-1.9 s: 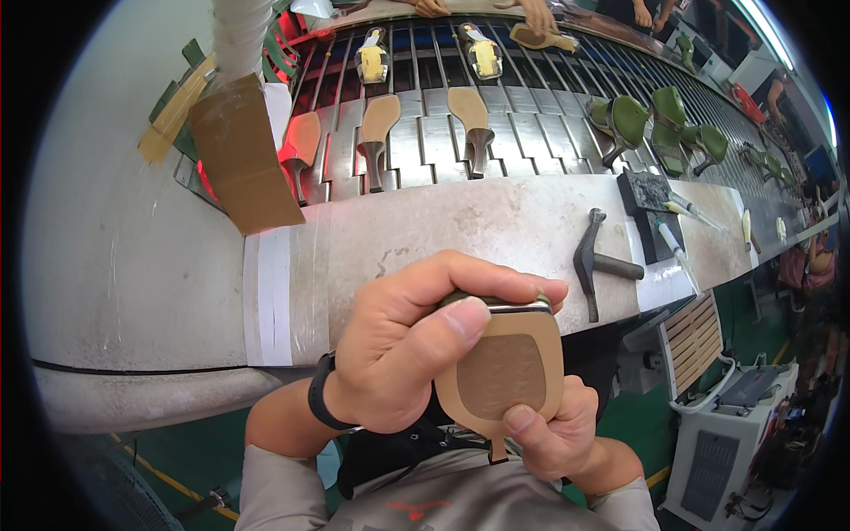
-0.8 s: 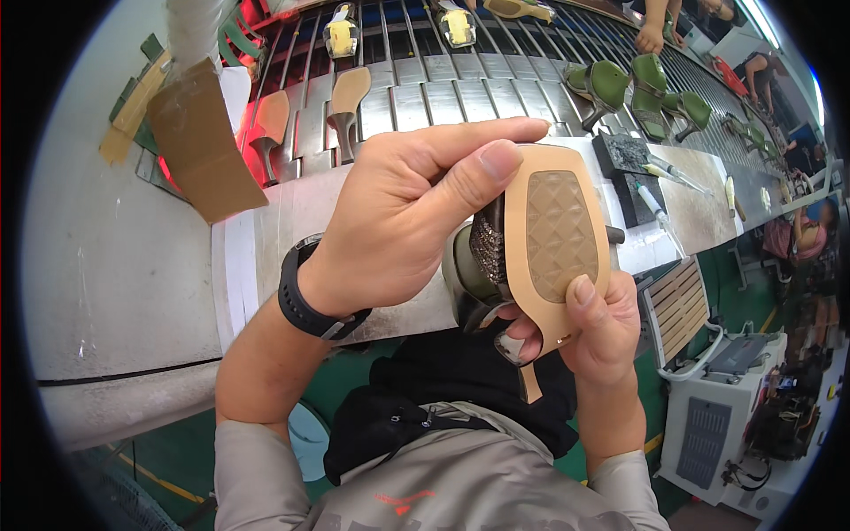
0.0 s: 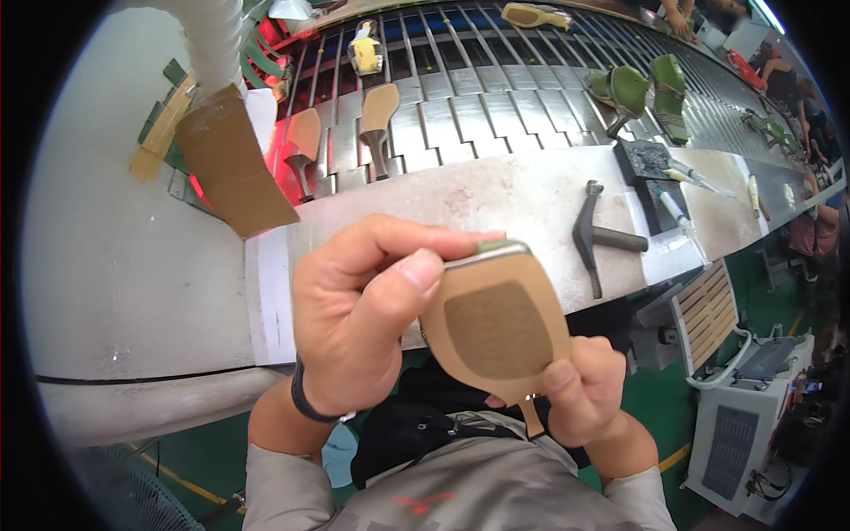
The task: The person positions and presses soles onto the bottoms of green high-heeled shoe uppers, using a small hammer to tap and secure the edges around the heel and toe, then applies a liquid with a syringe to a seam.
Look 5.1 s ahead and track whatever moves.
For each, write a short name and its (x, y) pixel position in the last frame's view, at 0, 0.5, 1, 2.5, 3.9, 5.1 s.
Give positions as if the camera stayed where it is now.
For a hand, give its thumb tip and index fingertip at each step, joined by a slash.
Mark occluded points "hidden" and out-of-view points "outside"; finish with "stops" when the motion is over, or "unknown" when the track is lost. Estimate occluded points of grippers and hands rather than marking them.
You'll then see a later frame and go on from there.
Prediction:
green shoe upper with glitter band on a last: (489, 252) (448, 314) (471, 251) (542, 260) (453, 270) (471, 287)
tan sole with metallic high heel: (498, 332) (422, 370) (436, 293) (555, 291) (467, 300) (502, 284)
left hand: (422, 252)/(462, 233) (403, 297)/(396, 277) (409, 166)/(413, 156) (406, 166)/(471, 189) (400, 199)/(491, 228) (498, 171)/(504, 188)
right hand: (539, 365)/(508, 372) (444, 399)/(453, 392) (465, 317)/(468, 345) (640, 245)/(624, 213) (485, 295)/(485, 263) (486, 235)/(504, 209)

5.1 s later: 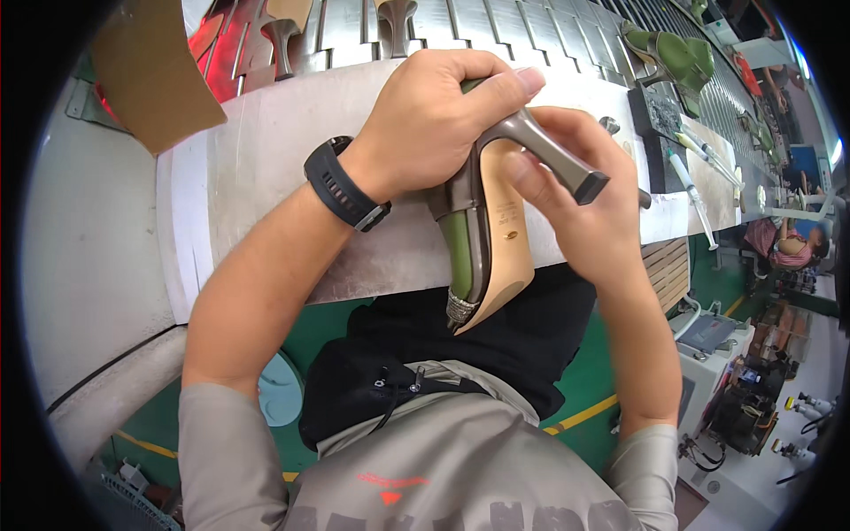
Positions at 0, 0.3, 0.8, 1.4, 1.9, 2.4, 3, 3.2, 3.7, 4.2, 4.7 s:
green shoe upper with glitter band on a last: (461, 226) (460, 222) (469, 225) (478, 220) (476, 225) (479, 180) (503, 174) (501, 181) (496, 177) (504, 177) (513, 174)
tan sole with metallic high heel: (505, 226) (507, 221) (514, 222) (523, 218) (519, 224) (492, 236) (492, 238) (495, 234) (491, 230) (501, 224) (527, 220)
left hand: (528, 74)/(518, 99) (536, 78)/(521, 101) (516, 57)/(525, 93) (524, 54)/(528, 94) (523, 57)/(520, 89) (458, 272)/(438, 183) (489, 283)/(489, 189) (479, 244)/(477, 172) (471, 228)/(474, 138) (471, 219)/(494, 136) (504, 217)/(506, 137)
right hand: (497, 156)/(521, 126) (468, 164)/(479, 158) (494, 187)/(486, 162) (496, 153)/(502, 146) (497, 184)/(496, 140) (506, 246)/(528, 147) (510, 237)/(529, 202) (513, 231)/(540, 214) (517, 215)/(541, 203) (517, 222)/(543, 213) (549, 219)/(556, 158)

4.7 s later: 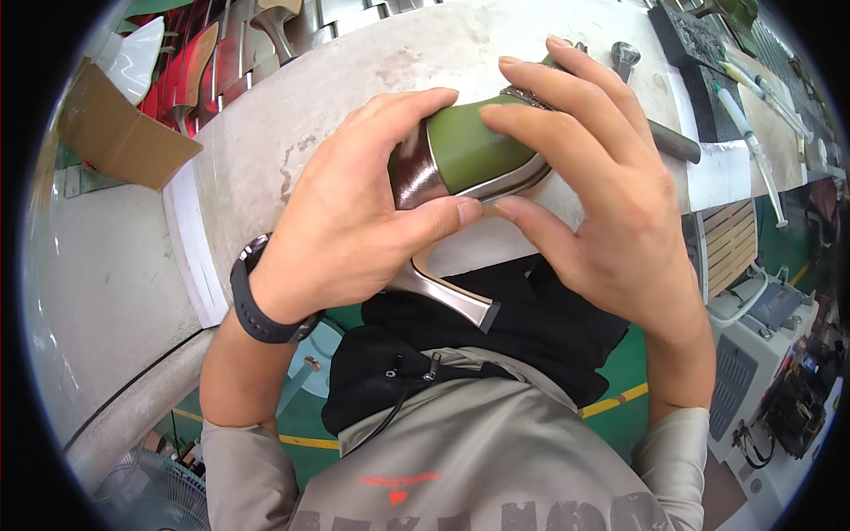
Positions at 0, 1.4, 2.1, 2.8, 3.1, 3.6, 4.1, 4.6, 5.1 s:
green shoe upper with glitter band on a last: (458, 146) (487, 138) (481, 142) (489, 157) (460, 154) (461, 159) (457, 154) (451, 155) (474, 168)
tan sole with metallic high heel: (489, 206) (538, 174) (530, 188) (513, 185) (464, 216) (482, 207) (457, 220) (499, 195) (514, 193)
small dark cobbler's hammer: (651, 130) (695, 130) (689, 183) (510, 340) (535, 337) (483, 349) (494, 349) (658, 291) (684, 137)
left hand: (460, 204)/(450, 96) (503, 232)/(540, 62) (491, 234)/(538, 64) (488, 202)/(526, 41) (448, 177)/(459, 102) (460, 194)/(458, 107) (449, 168)/(457, 103) (479, 195)/(469, 75) (496, 215)/(496, 78)
right hand: (529, 198)/(504, 113) (632, 130)/(615, 88) (621, 179)/(604, 124) (472, 277)/(495, 231) (494, 271)/(515, 224) (438, 326)/(434, 271) (448, 305)/(461, 261) (568, 266)/(600, 187) (608, 108)/(598, 83)

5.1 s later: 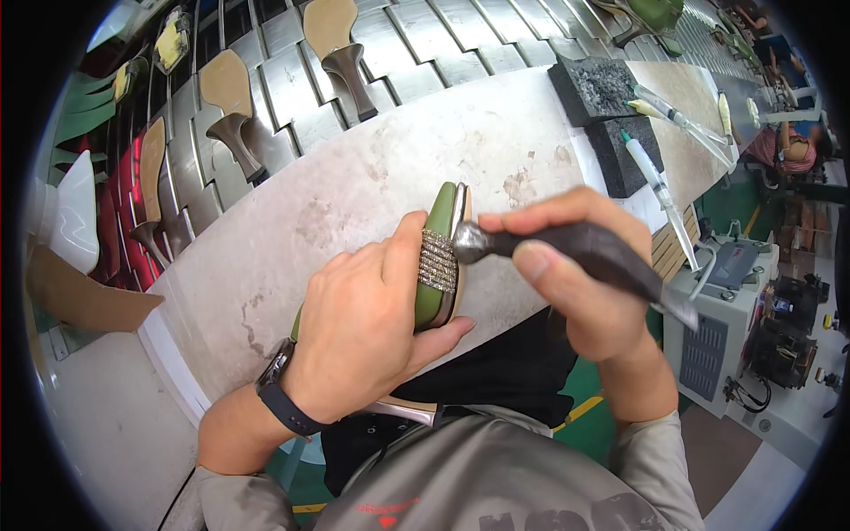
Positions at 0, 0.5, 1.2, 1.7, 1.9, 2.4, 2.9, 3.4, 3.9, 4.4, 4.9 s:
green shoe upper with glitter band on a last: (422, 292) (296, 389) (360, 445) (300, 338) (300, 339) (296, 338) (300, 334) (306, 317) (310, 324) (301, 325) (318, 352)
tan sole with metallic high heel: (457, 305) (380, 383) (496, 489) (366, 335) (366, 337) (345, 324) (360, 327) (370, 311) (355, 313) (366, 327) (349, 341)
small dark cobbler's hammer: (584, 250) (575, 227) outside (501, 427) (505, 412) (459, 414) (467, 484) (530, 469) (425, 347) (361, 279) (364, 270)
left hand: (446, 319)/(426, 212) (446, 416)/(322, 158) (504, 431)/(527, 441) (407, 378)/(352, 370) (408, 381)/(351, 374) (378, 385)/(358, 379) (378, 380)/(362, 376) (416, 373)/(363, 369) (398, 393)/(375, 385) (378, 393)/(368, 376) (269, 268)/(279, 228)
right hand: (518, 249)/(510, 220) (530, 196)/(516, 189) outside/(618, 488) (453, 414)/(445, 389) (466, 400)/(452, 368) (428, 419)/(411, 375) (437, 458)/(421, 442) (540, 492)/(547, 424) (408, 375)/(415, 334) (315, 299)/(320, 277) (364, 195)/(360, 232)

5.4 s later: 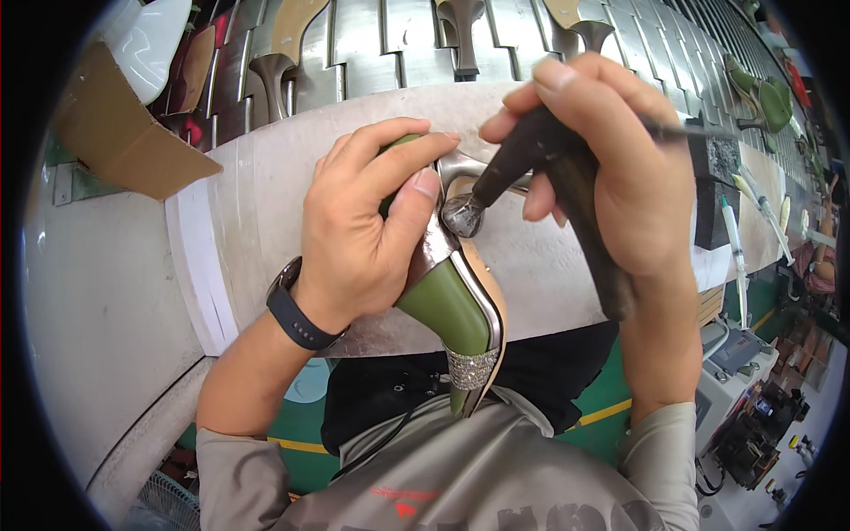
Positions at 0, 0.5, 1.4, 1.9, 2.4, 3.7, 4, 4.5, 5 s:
green shoe upper with glitter band on a last: (436, 285) (440, 286) (436, 285) (442, 282) (359, 252) (710, 49) stops
tan sole with metallic high heel: (481, 272) (489, 275) (477, 261) (489, 262) (445, 263) (688, 80) stops
small dark cobbler's hammer: (558, 146) (554, 184) (634, 329) (691, 416) (670, 215) stops
green shoe upper with glitter band on a last: hidden hidden hidden hidden hidden outside outside (287, 191) (279, 203)
tan sole with metallic high heel: (578, 24) (578, 24) (578, 24) (578, 24) (578, 24) (607, 13) (678, 18) (625, 178) (559, 179)
left hand: (425, 176)/(445, 140) (429, 173)/(448, 142) (460, 371)/(480, 276) (465, 374)/(490, 281) (460, 363)/(426, 178) outside outside (316, 276)/(254, 235) (298, 274)/(225, 243)
right hand: (556, 56)/(520, 102) (515, 128)/(504, 161) (715, 339)/(646, 305) (696, 446)/(647, 394) (610, 303)/(663, 235) (598, 69)/(606, 59) (667, 35)/(675, 23) (551, 269)/(507, 236) (543, 181)/(523, 234)

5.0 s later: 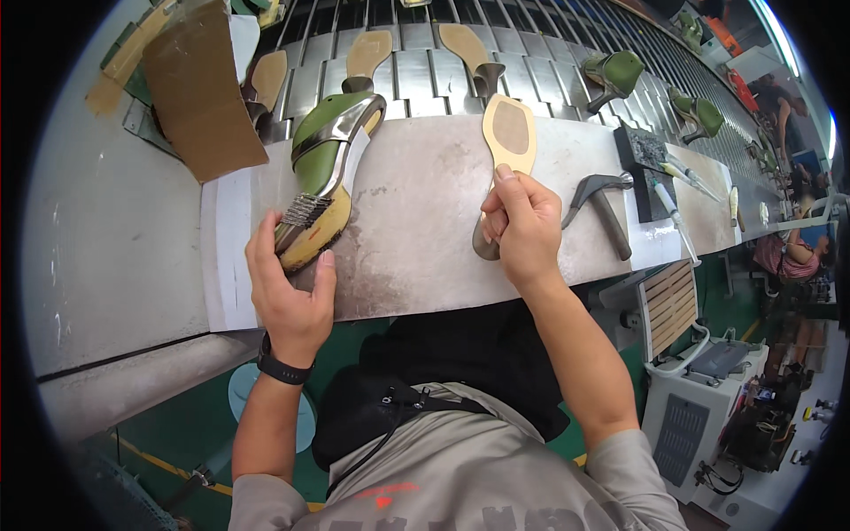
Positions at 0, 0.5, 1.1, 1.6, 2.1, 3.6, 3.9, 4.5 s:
green shoe upper with glitter band on a last: (325, 173) (294, 173) (439, 170) (544, 196) (536, 208) (526, 237) (536, 239) (556, 244)
tan sole with metallic high heel: (507, 153) (509, 155) (527, 306) (539, 317) (541, 314) (607, 247) (625, 241) (642, 224)
left hand: (318, 250)/(269, 205) (224, 169)/(215, 160) (392, 47)/(423, 36) (551, 203)/(553, 143) (561, 348)/(561, 187) (529, 71)/(569, 111) (574, 92)/(586, 97) (619, 169)/(623, 103)
right hand: (500, 165)/(491, 206) (488, 200)/(508, 185) (524, 329)/(513, 316) (531, 348)/(497, 351) (527, 347)/(489, 355) (606, 267)/(541, 275) (629, 249)/(563, 254) (637, 228)/(579, 231)

